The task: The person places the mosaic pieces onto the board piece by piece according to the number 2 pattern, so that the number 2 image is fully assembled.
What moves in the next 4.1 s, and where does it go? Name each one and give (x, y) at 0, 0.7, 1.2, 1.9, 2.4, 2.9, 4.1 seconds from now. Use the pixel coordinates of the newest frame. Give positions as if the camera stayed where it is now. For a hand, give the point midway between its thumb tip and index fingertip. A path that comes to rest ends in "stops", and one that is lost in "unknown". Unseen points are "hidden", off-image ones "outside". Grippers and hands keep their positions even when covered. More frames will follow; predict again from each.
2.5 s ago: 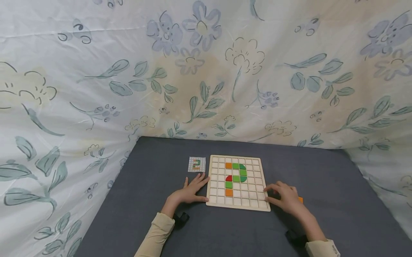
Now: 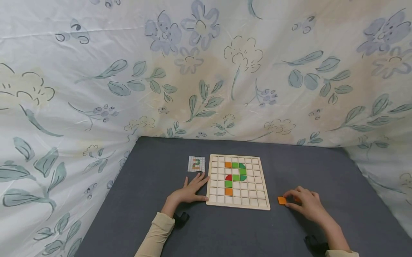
orange square tile: (282, 201) (274, 194) (267, 192) (260, 191) (252, 189) (246, 188) (242, 190)
right hand: (286, 203) (279, 197) (272, 195) (263, 194) (256, 192) (250, 191) (245, 192)

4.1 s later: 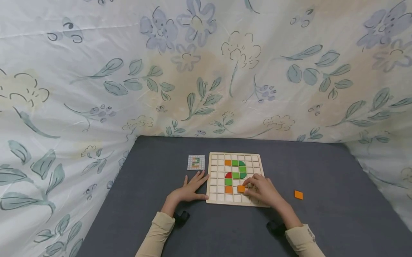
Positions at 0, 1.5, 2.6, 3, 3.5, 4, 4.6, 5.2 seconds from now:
right hand: (245, 191) (243, 191) (256, 185) (265, 186) (275, 187) (284, 189) (295, 192) (302, 197)

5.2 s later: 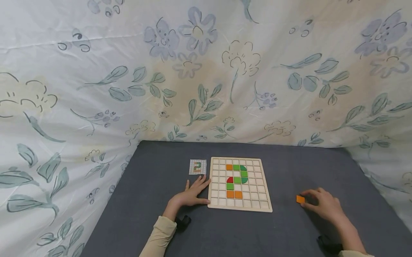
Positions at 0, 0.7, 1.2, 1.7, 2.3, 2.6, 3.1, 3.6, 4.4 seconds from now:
orange square tile: (301, 199) (298, 197) (289, 193) (280, 189) (270, 187) (266, 187) (259, 188) (251, 192) (246, 194)
right hand: (303, 202) (303, 202) (293, 197) (284, 193) (274, 190) (270, 190) (262, 191) (255, 194) (250, 198)

